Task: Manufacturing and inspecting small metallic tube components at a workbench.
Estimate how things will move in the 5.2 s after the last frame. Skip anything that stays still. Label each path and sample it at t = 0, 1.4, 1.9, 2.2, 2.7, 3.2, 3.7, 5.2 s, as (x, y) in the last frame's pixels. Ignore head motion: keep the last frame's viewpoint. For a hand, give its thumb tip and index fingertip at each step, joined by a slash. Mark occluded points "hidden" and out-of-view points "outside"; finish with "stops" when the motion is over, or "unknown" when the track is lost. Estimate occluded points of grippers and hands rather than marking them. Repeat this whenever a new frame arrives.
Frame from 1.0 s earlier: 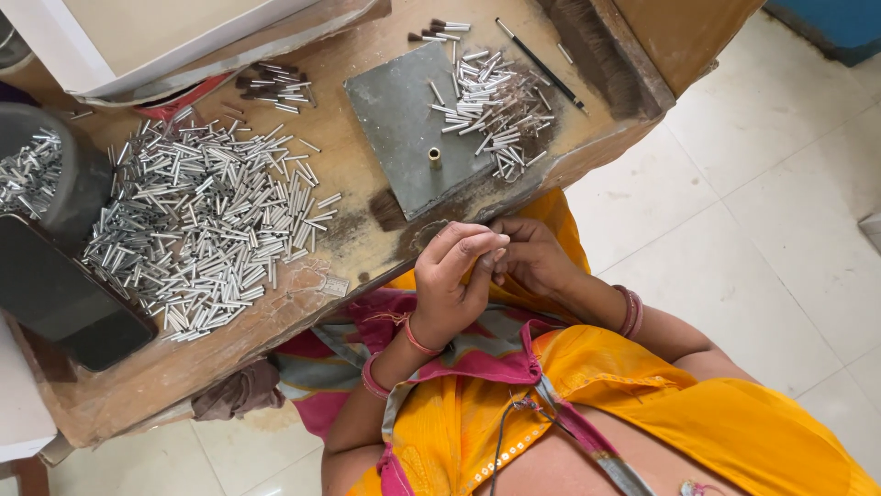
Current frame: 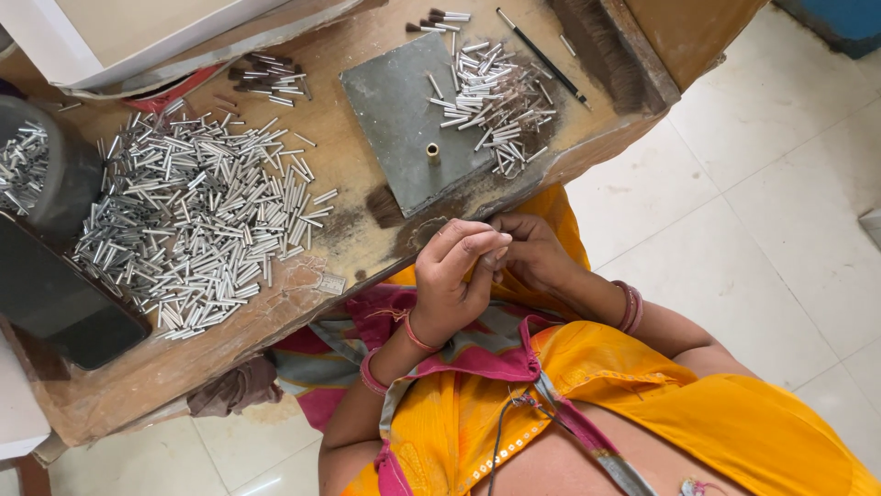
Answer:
small metal tube with brown bristles: hidden hidden hidden hidden (495, 232) (500, 238) hidden (485, 246)
left hand: (495, 245)/(504, 236) (498, 249)/(505, 242) (503, 254)/(505, 246) (502, 260)/(510, 255) (485, 239)/(487, 227) (486, 244)/(494, 229) (484, 248)/(494, 223) (482, 245)/(477, 241)
right hand: (496, 247)/(490, 245) (497, 249)/(489, 244) (479, 267)/(475, 267) (482, 271)/(481, 270) (517, 228)/(508, 222) (511, 237)/(503, 233) (508, 238)/(490, 234) (504, 255)/(496, 249)

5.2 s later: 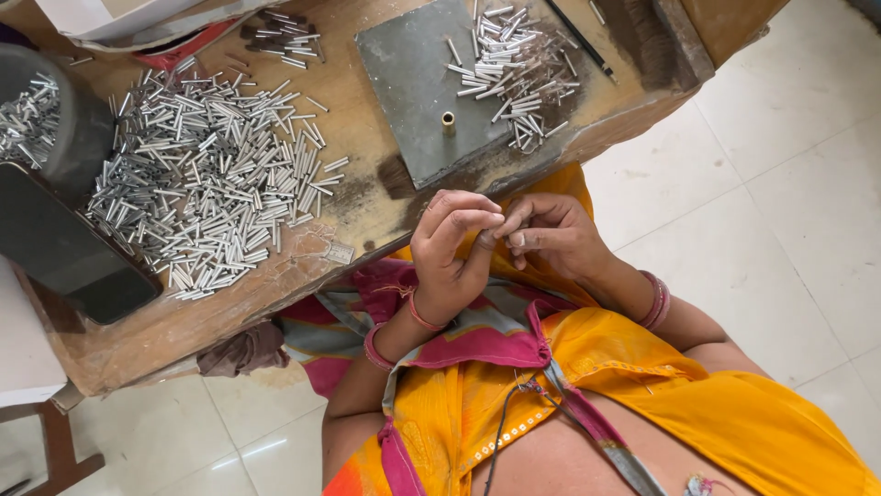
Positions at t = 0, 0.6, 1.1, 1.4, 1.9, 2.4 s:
small metal tube with brown bristles: (501, 225) (518, 227) stops
left hand: (499, 222)/(494, 218) (508, 229)/(516, 215) (498, 233)/(509, 219) (502, 238)/(514, 219) (508, 229)/(517, 225) (508, 234)/(505, 226)
right hand: (520, 235)/(511, 229) (537, 224)/(529, 217) (526, 228)/(511, 222) (526, 237)/(511, 228) (543, 229)/(534, 223) (539, 231)/(534, 222)

